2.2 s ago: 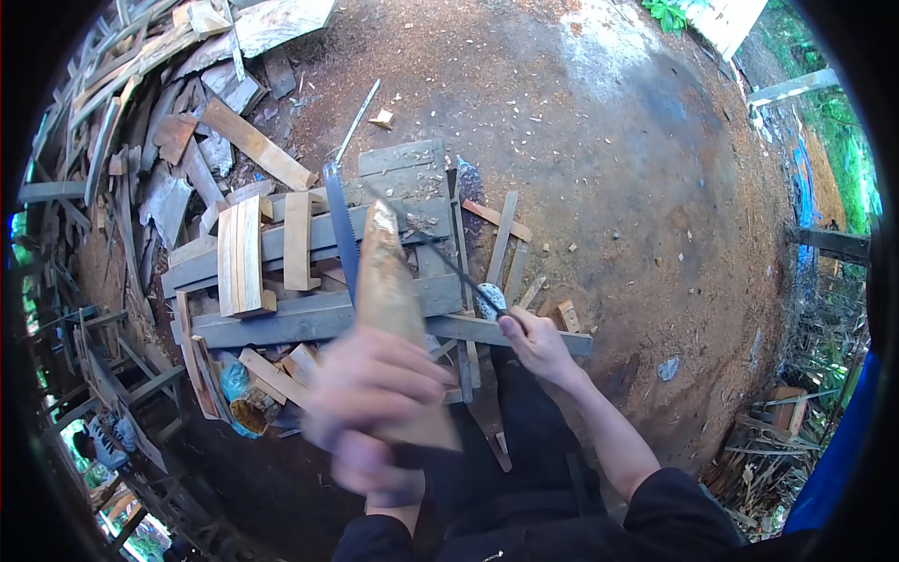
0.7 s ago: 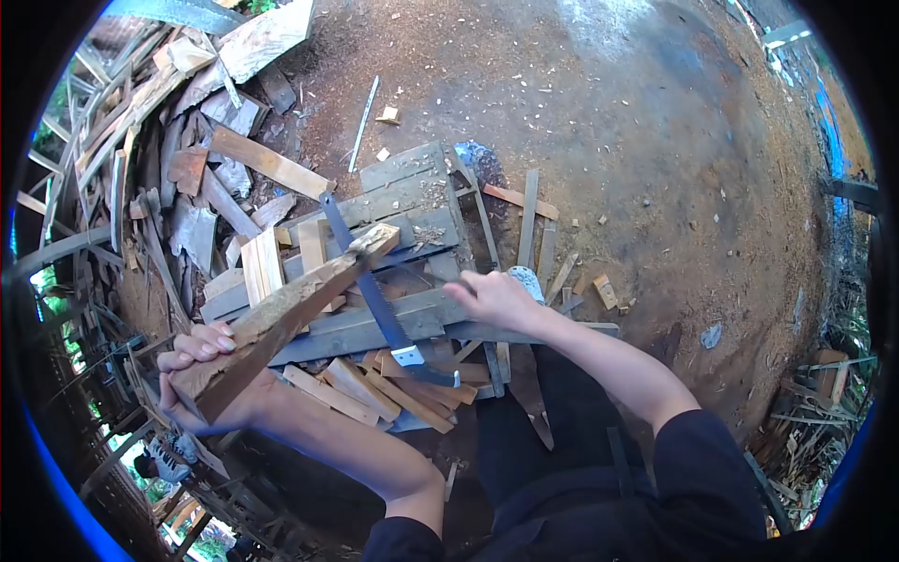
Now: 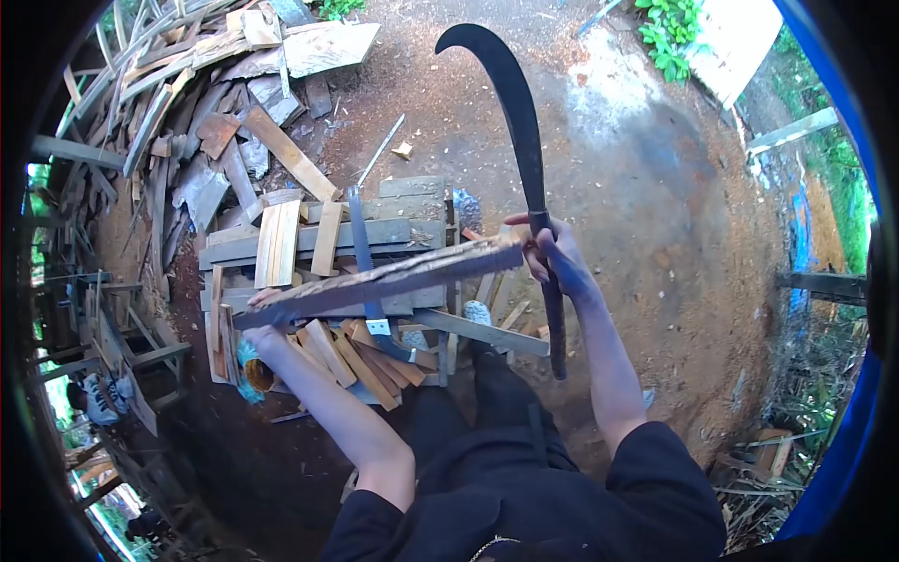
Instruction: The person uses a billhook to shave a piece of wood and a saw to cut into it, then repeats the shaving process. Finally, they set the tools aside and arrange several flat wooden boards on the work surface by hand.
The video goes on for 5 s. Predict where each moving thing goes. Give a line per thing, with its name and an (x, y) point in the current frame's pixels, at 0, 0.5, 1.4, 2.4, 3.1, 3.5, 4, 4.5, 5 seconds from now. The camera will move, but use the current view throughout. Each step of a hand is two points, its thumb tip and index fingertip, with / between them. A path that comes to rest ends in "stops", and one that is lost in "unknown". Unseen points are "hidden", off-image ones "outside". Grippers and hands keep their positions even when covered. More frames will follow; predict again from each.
rough wooden plank: (393, 280) (450, 250) (366, 260) (356, 236) (364, 242) (373, 245) (359, 246) (367, 253) (379, 254)
black curved billhook: (535, 197) (567, 213) (372, 226) (388, 279) (387, 279) (412, 282) (379, 290) (433, 272) (410, 294)
left hand: (241, 302)/(245, 299) (353, 236)/(394, 221) (335, 261)/(349, 240) (278, 230)/(305, 219) (283, 258)/(310, 257) (304, 266)/(314, 265) (280, 263)/(297, 263) (307, 283)/(318, 277) (323, 294)/(327, 283)
right hand: (522, 239)/(511, 222) (517, 282)/(529, 263) (354, 262)/(387, 256) (415, 299)/(434, 301) (408, 296)/(423, 304) (427, 298)/(449, 306) (409, 311)/(430, 315) (443, 283)/(463, 293) (434, 310)/(456, 315)

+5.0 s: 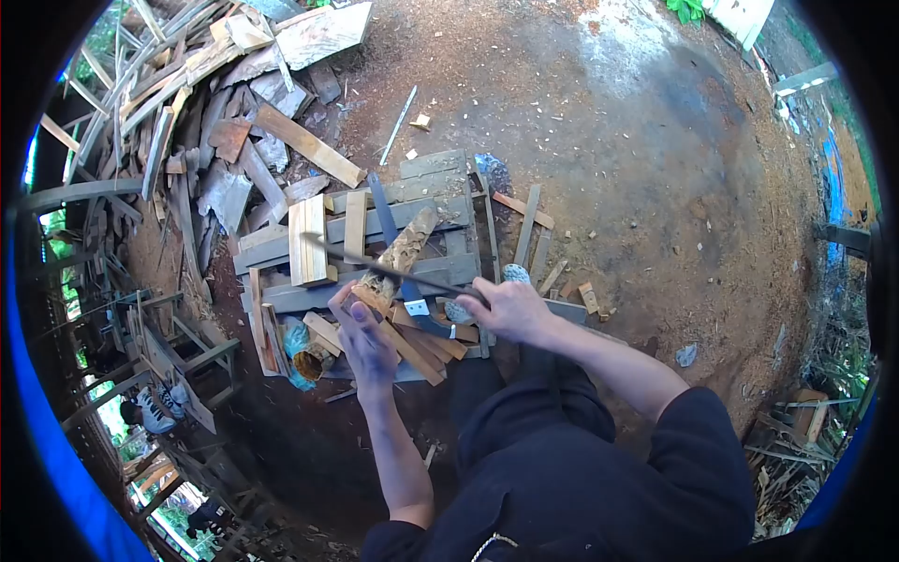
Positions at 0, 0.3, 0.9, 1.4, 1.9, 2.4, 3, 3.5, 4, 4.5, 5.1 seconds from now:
rough wooden plank: (400, 256) (391, 254) (383, 261) (372, 261) (386, 252) (382, 250) (368, 256) (366, 249) (359, 240) stops
black curved billhook: (438, 285) (427, 298) (441, 274) (453, 266) (424, 289) (430, 284) (458, 248) (470, 238) (458, 242) (414, 268) (387, 279)
left hand: (351, 306)/(355, 289) (338, 299)/(349, 290) (321, 303)/(339, 292) (304, 301)/(326, 292) (330, 291)/(342, 282) (318, 284)/(337, 277) (304, 284)/(308, 270) (286, 282)/(303, 274) (257, 296)/(266, 268) (272, 293)/(267, 276) (291, 283)/(287, 270)
right hand: (462, 300)/(486, 300) (462, 306)/(486, 303) (460, 289)/(483, 288) (472, 287)/(491, 284) (454, 304)/(477, 297) (453, 296)/(475, 291) (469, 255)/(491, 259) (479, 245)/(495, 252) (472, 255)/(484, 264) (439, 278)/(458, 279) (429, 291)/(451, 287)

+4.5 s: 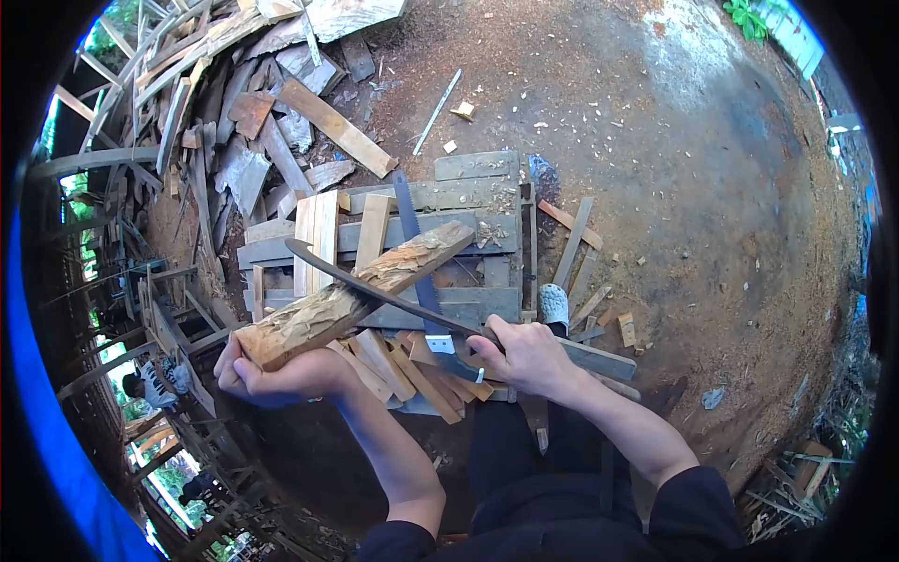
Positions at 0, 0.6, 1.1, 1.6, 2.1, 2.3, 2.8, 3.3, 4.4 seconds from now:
rough wooden plank: (368, 285) (364, 292) (366, 303) (360, 298) (366, 282) (369, 286) (372, 281) (373, 282) (400, 309)
black curved billhook: (442, 320) (402, 359) (455, 328) (477, 295) (467, 304) (475, 300) (497, 273) (507, 250) (465, 338)
left hand: (235, 371)/(233, 337) (263, 354)/(261, 327) (253, 366)/(259, 331) (240, 339)/(248, 306) (242, 332)/(246, 296) (246, 329)/(251, 291) (234, 330)/(242, 291) (228, 332)/(237, 292) (288, 398)/(288, 358)
right hand: (475, 342)/(498, 340) (461, 391)/(492, 378) (483, 357)/(506, 355) (493, 318)/(521, 321) (482, 333)/(510, 332) (484, 318)/(509, 321) (505, 289)/(528, 298) (521, 268)/(536, 278) (491, 364)/(519, 353)

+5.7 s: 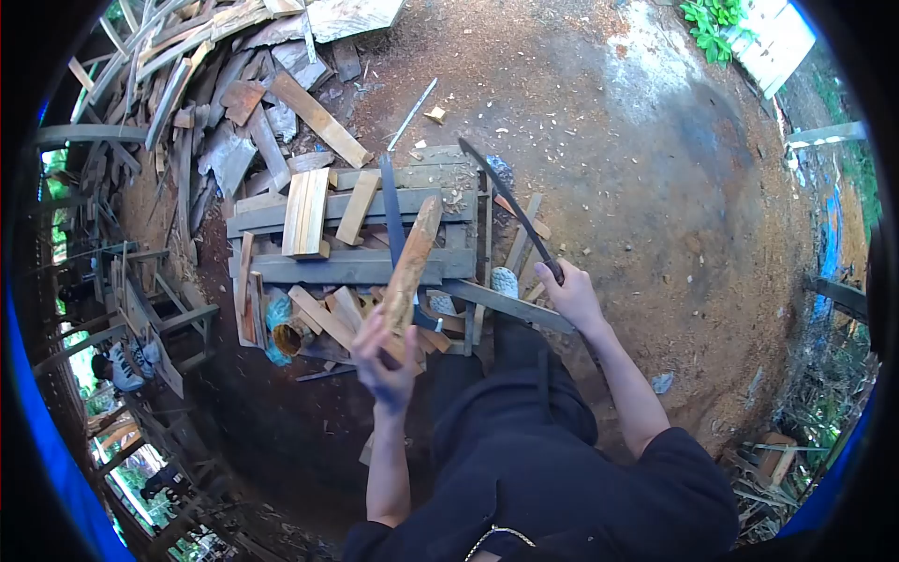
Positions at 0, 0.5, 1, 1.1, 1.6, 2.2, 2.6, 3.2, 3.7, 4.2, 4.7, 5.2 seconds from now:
rough wooden plank: (410, 267) (429, 294) (402, 301) (398, 299) (426, 293) (482, 294) (495, 271) (449, 272) (410, 244) (391, 181) stops
black curved billhook: (537, 242) (566, 256) (576, 306) (580, 314) (611, 308) (628, 291) (562, 295) (487, 284) (466, 242) (457, 242) (467, 241) (465, 233)
left hand: (407, 328)/(378, 326) (451, 360)/(422, 349) (400, 349)/(370, 347) (392, 344)/(365, 344) (328, 349)/(320, 335) (372, 249)/(382, 246) (482, 253)/(469, 229) (427, 251)/(437, 240) (413, 258)/(403, 270) (278, 186)/(320, 181) (280, 175)/(314, 174) (286, 153)/(322, 155)
right hand: (539, 265)/(551, 280) (564, 278)/(576, 291) (570, 323)/(582, 328) (576, 332)/(585, 341) (606, 296)/(604, 318) (629, 319)/(616, 302) (542, 332)/(553, 320) (473, 308)/(487, 308) (473, 246)/(472, 268) (470, 252)/(484, 255) (469, 250)/(485, 255) (466, 245)/(484, 250)

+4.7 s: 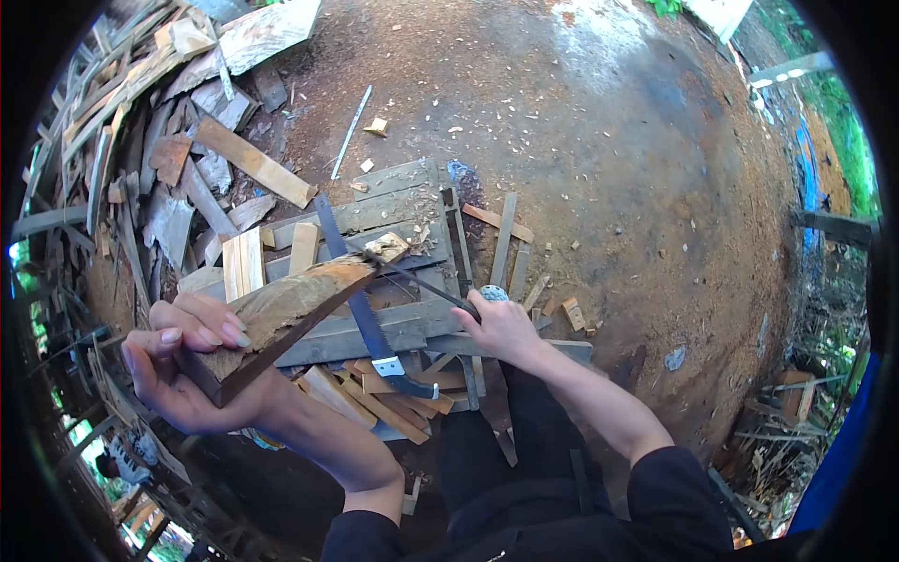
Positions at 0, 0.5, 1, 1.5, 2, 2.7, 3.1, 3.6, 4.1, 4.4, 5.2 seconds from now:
rough wooden plank: (306, 299) (307, 299) (314, 295) (310, 298) (306, 307) (307, 344) (334, 356) (328, 355) (299, 335) (300, 341) (342, 372)
black curved billhook: (448, 296) (445, 294) (424, 311) (420, 316) (431, 296) (416, 303) (424, 315) (403, 317) (405, 305) (402, 300) (427, 278)
left hand: (129, 351)/(173, 334) (125, 307)/(174, 292) (122, 291)/(170, 283) (126, 255)/(177, 254) (126, 265)/(173, 272) (133, 401)/(170, 401) (212, 508)/(242, 488) (197, 493)/(230, 467) (140, 426)/(174, 409) (132, 407)/(178, 398) (205, 491)/(242, 446)
right hand: (454, 311)/(476, 309) (450, 313)/(475, 309) (430, 334)/(453, 325) (431, 321)/(450, 322) (433, 311)/(455, 314) (422, 331)/(440, 331) (436, 341)/(448, 344) (423, 335)/(440, 343) (414, 319)/(430, 328) (421, 322)/(438, 330) (445, 303)/(457, 314)

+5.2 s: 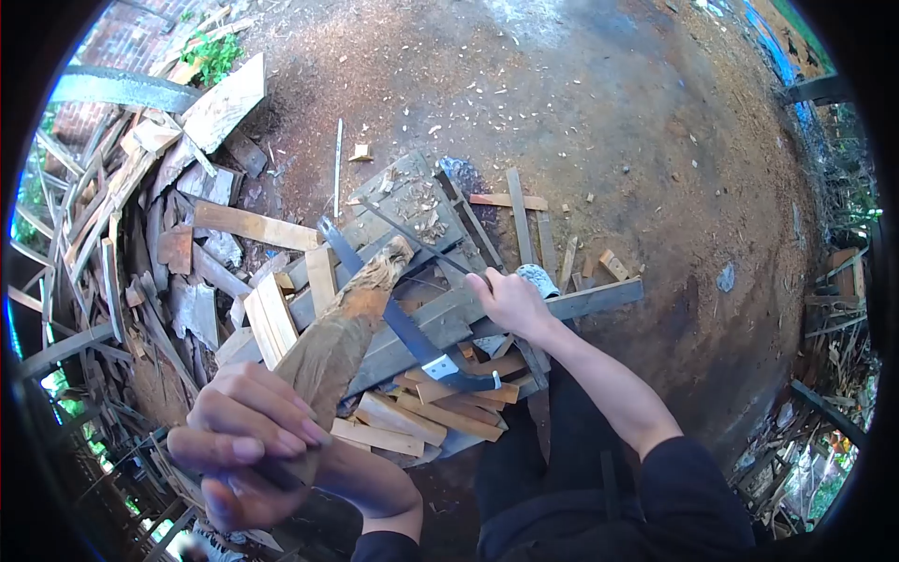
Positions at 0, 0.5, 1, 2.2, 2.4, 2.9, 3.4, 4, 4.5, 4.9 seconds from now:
rough wooden plank: (341, 332) (334, 334) (310, 333) (306, 308) (297, 317) (302, 309) (322, 295) (337, 287) (321, 301) (329, 299)
black curved billhook: (447, 260) (425, 303) (424, 289) (422, 292) (436, 286) (471, 249) (433, 310) (441, 275) (431, 278) (450, 272)
left hand: (196, 503)/(236, 443) (191, 501)/(222, 455) (151, 462)/(177, 430) (126, 413)/(157, 372) (131, 423)/(157, 387) (131, 435)/(161, 412) (136, 431)/(179, 412) (190, 488)/(230, 457) (136, 430)/(188, 425) (140, 407)/(202, 420)
right hand: (473, 278)/(490, 288) (452, 318)/(470, 323) (440, 301)/(461, 304) (442, 303)/(463, 316) (448, 295)/(468, 310) (488, 269)/(498, 284) (468, 322)/(482, 326) (458, 277)/(481, 286) (454, 295)/(477, 301) (471, 282)/(495, 285)

